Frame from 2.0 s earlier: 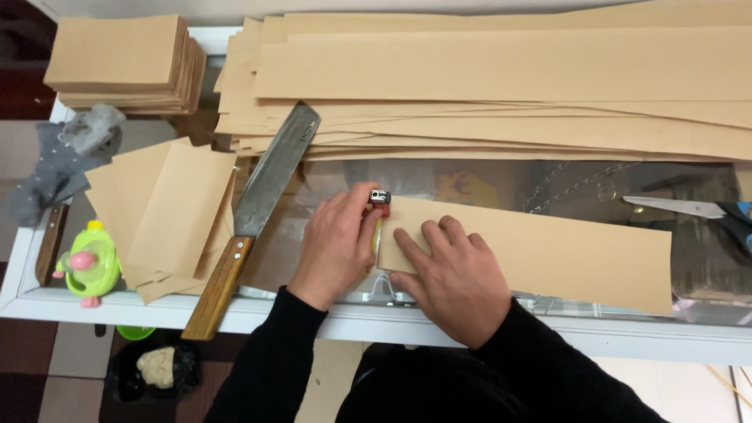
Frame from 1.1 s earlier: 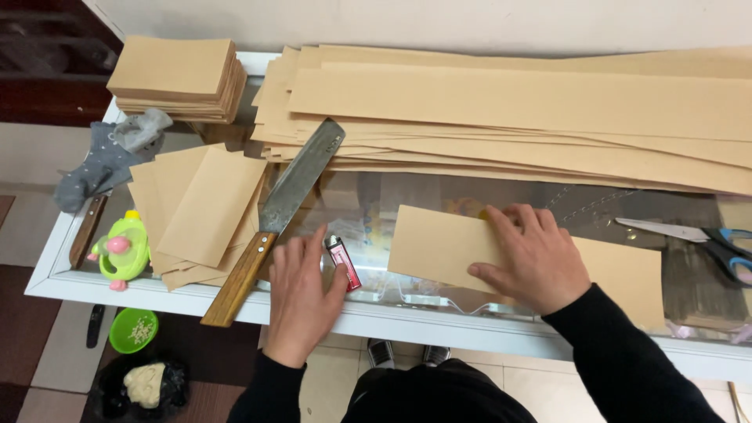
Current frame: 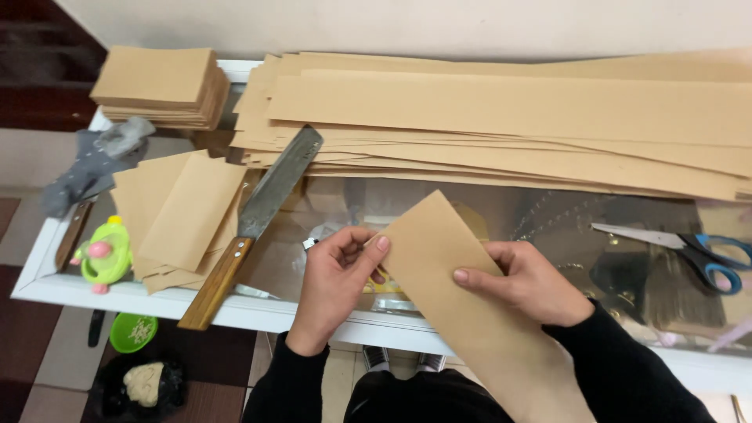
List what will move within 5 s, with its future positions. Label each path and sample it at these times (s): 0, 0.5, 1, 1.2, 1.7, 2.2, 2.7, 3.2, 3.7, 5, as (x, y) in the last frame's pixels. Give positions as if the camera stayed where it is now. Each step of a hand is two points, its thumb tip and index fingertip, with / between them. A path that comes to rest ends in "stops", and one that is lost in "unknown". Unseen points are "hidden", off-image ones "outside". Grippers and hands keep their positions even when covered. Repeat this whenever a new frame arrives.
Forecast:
cleaver with wooden handle: (253, 223) (253, 223) (248, 227) (284, 233) (320, 252) (361, 242) (390, 233) (334, 253) (384, 242) (330, 248)
brown paper strip: (488, 317) (494, 297) (519, 284) (528, 283) (524, 282) (505, 290) (506, 296) (521, 292) (500, 296) (521, 300)
left hand: (387, 243)/(388, 245) (327, 248)/(325, 245) (250, 255)/(222, 222) (276, 269)/(251, 234) (305, 286)/(292, 251) (348, 265)/(336, 236) (382, 260)/(365, 228) (322, 286)/(306, 251) (380, 270)/(360, 235) (320, 279)/(305, 241)
right hand: (456, 278)/(469, 283) (474, 278)/(495, 285) (512, 252)/(506, 265) (523, 239)/(518, 258) (527, 236)/(518, 251) (494, 247)/(493, 256) (491, 260)/(488, 267) (510, 258)/(508, 268) (484, 270)/(484, 278) (503, 272)/(500, 278)

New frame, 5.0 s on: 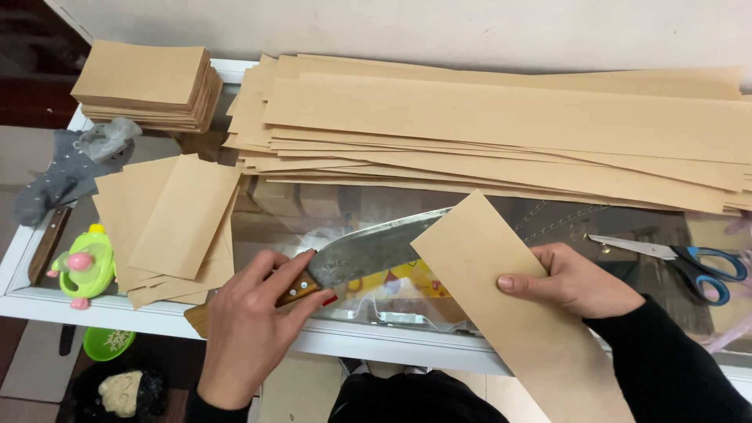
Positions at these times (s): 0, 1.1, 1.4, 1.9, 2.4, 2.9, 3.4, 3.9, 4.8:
cleaver with wooden handle: (335, 263) (282, 236) (259, 230) (262, 222) stops
brown paper strip: (523, 315) (505, 314) (495, 279) (481, 244) (377, 237) (442, 256) stops
left hand: (325, 296)/(309, 256) (279, 271)/(254, 234) (263, 264)/(235, 241) (364, 265)/(348, 223) (281, 224)/(292, 238) (439, 288)/(446, 241) (488, 310)/(467, 259) (412, 269)/(406, 224) (407, 266)/(407, 227)
right hand: (506, 287)/(501, 292) (484, 298)/(481, 304) (464, 249)/(467, 239) (460, 210)/(466, 219) (502, 281)/(495, 285) (502, 265)/(497, 284) (496, 267)/(497, 282) (497, 268)/(506, 286) (500, 268)/(513, 286)

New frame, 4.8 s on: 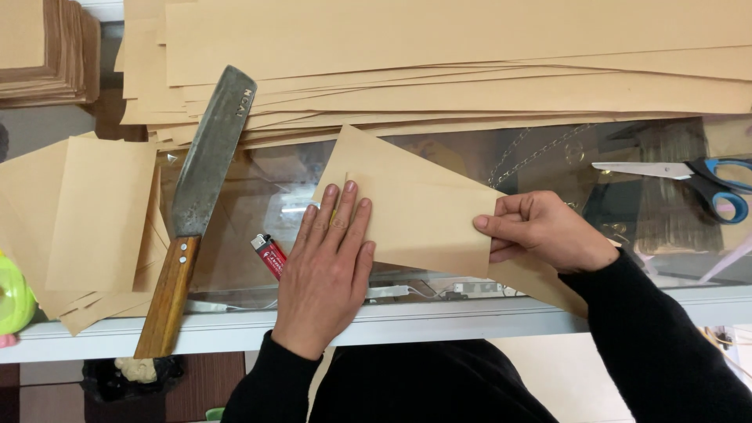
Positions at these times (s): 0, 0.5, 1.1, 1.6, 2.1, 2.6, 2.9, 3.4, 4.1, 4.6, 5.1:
red lighter: (271, 256) (271, 256) (271, 256) (215, 241) (265, 247) (316, 215) (328, 177) (323, 179) (264, 320) (217, 355) (217, 355)
brown paper strip: (417, 224) (417, 225) (406, 224) (400, 222) (399, 220) (406, 222) (408, 219) (406, 220) (401, 221) (416, 211) (402, 260)
left hand: (372, 245)/(365, 198) (370, 246)/(362, 199) (378, 260)/(361, 206) (266, 264)/(216, 237) (266, 268)/(254, 251) (328, 227)/(327, 206) (336, 192)/(333, 176) (337, 194)/(335, 175) (315, 283)/(308, 251) (292, 278)/(250, 223) (350, 259)/(354, 258)
right hand: (481, 222)/(498, 240) (477, 221)/(489, 238) (375, 257)/(380, 209) (355, 269)/(358, 212) (343, 279)/(348, 222) (342, 277)/(348, 219) (343, 277)/(350, 220) (344, 269)/(355, 217) (367, 261)/(370, 206) (401, 240)/(413, 160) (412, 257)/(422, 207)

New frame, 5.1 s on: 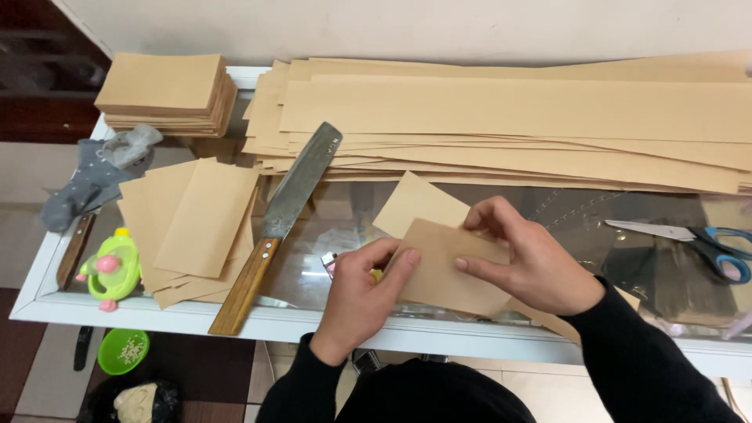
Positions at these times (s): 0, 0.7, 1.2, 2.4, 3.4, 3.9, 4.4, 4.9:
cleaver with wooden handle: (277, 227) (271, 229) (338, 251) (403, 242) (404, 256) (355, 269) (395, 258) (363, 264)
brown paper strip: (452, 268) (476, 250) (518, 238) (484, 262) (481, 274) (499, 269) (478, 274) (494, 270)
left hand: (414, 258)/(414, 262) (276, 261)/(241, 227) (330, 289)/(311, 256) (393, 269)/(379, 238) (396, 282)/(382, 249) (337, 303)/(322, 266) (387, 284)/(374, 248) (348, 294)/(332, 258)
right hand: (460, 268)/(470, 231) (493, 258)/(485, 271) (535, 248)/(522, 264) (496, 279)/(493, 285) (499, 292)/(491, 291) (515, 284)/(508, 289) (494, 289)/(486, 289) (511, 286)/(504, 290)

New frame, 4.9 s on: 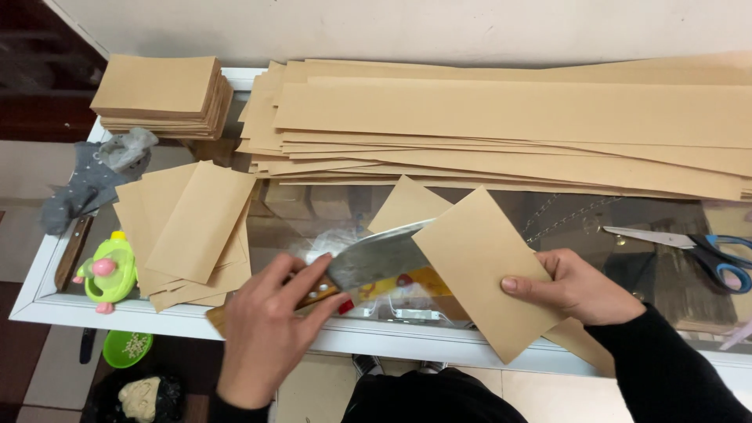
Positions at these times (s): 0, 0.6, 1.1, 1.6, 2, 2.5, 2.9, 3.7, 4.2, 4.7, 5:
cleaver with wooden handle: (358, 266) (363, 256) (391, 261) (305, 237) (298, 232) (295, 222) stops
brown paper strip: (491, 273) (487, 286) (477, 296) (468, 305) (446, 268) (330, 231) (199, 217) stops
brown paper strip: (408, 208) (408, 208) (408, 208) (408, 208) (408, 208) (408, 208) (408, 208) (420, 224) (374, 225) (353, 214) (389, 219)
left hand: (342, 295)/(327, 259) (345, 284)/(334, 247) (378, 292)/(364, 253) (296, 272)/(274, 237) (300, 262)/(275, 240) (297, 275)/(241, 221) (169, 256)/(100, 231) (353, 292)/(354, 262) (355, 247)/(363, 225) (286, 215)/(284, 205) (333, 227)/(353, 247)
right hand: (508, 289)/(501, 292) (507, 303)/(501, 305) (496, 312)/(491, 315) (487, 315)/(498, 324) (464, 282)/(460, 299) (401, 269)/(382, 274) (440, 236)/(428, 229) (484, 218)/(484, 207) (451, 270)/(473, 202) (495, 283)/(482, 281) (509, 263)/(504, 268)

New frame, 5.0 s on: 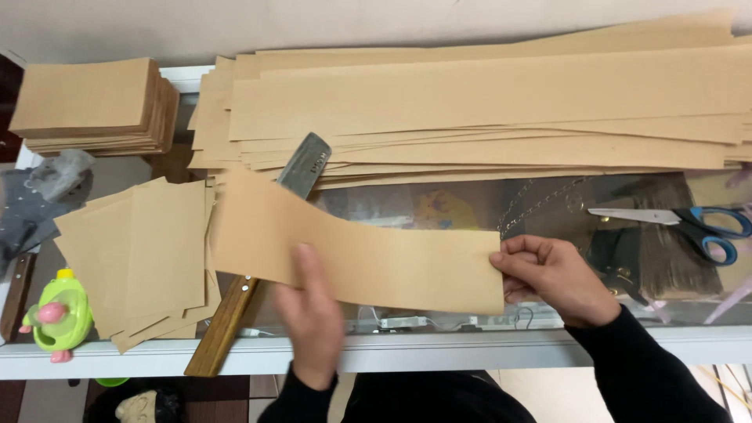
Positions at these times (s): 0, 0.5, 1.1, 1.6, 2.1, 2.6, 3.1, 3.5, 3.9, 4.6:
red lighter: (321, 312) (321, 312) (321, 312) (321, 312) (321, 312) (321, 312) (321, 312) (321, 312) (321, 312) (341, 277)
brown paper strip: (362, 261) (432, 273) (430, 269) (430, 271) (432, 272) (432, 271) (434, 271) (451, 272) stops
left hand: (306, 252)/(332, 270) (446, 310)/(449, 252) (414, 287)/(397, 236) (390, 289)/(384, 244) (391, 289)/(385, 245) (390, 288)/(385, 245) (395, 292)/(390, 247) (416, 292)/(406, 249) (408, 287)/(392, 235) (345, 283)/(338, 272)
right hand: (500, 259)/(495, 263) (502, 260)/(494, 271) (492, 266)/(492, 276) (497, 265)/(495, 274) (498, 265)/(497, 274) (498, 264)/(497, 274) (503, 264)/(501, 272) (502, 244)/(510, 225) (413, 273)/(411, 240) (389, 313)/(391, 262)

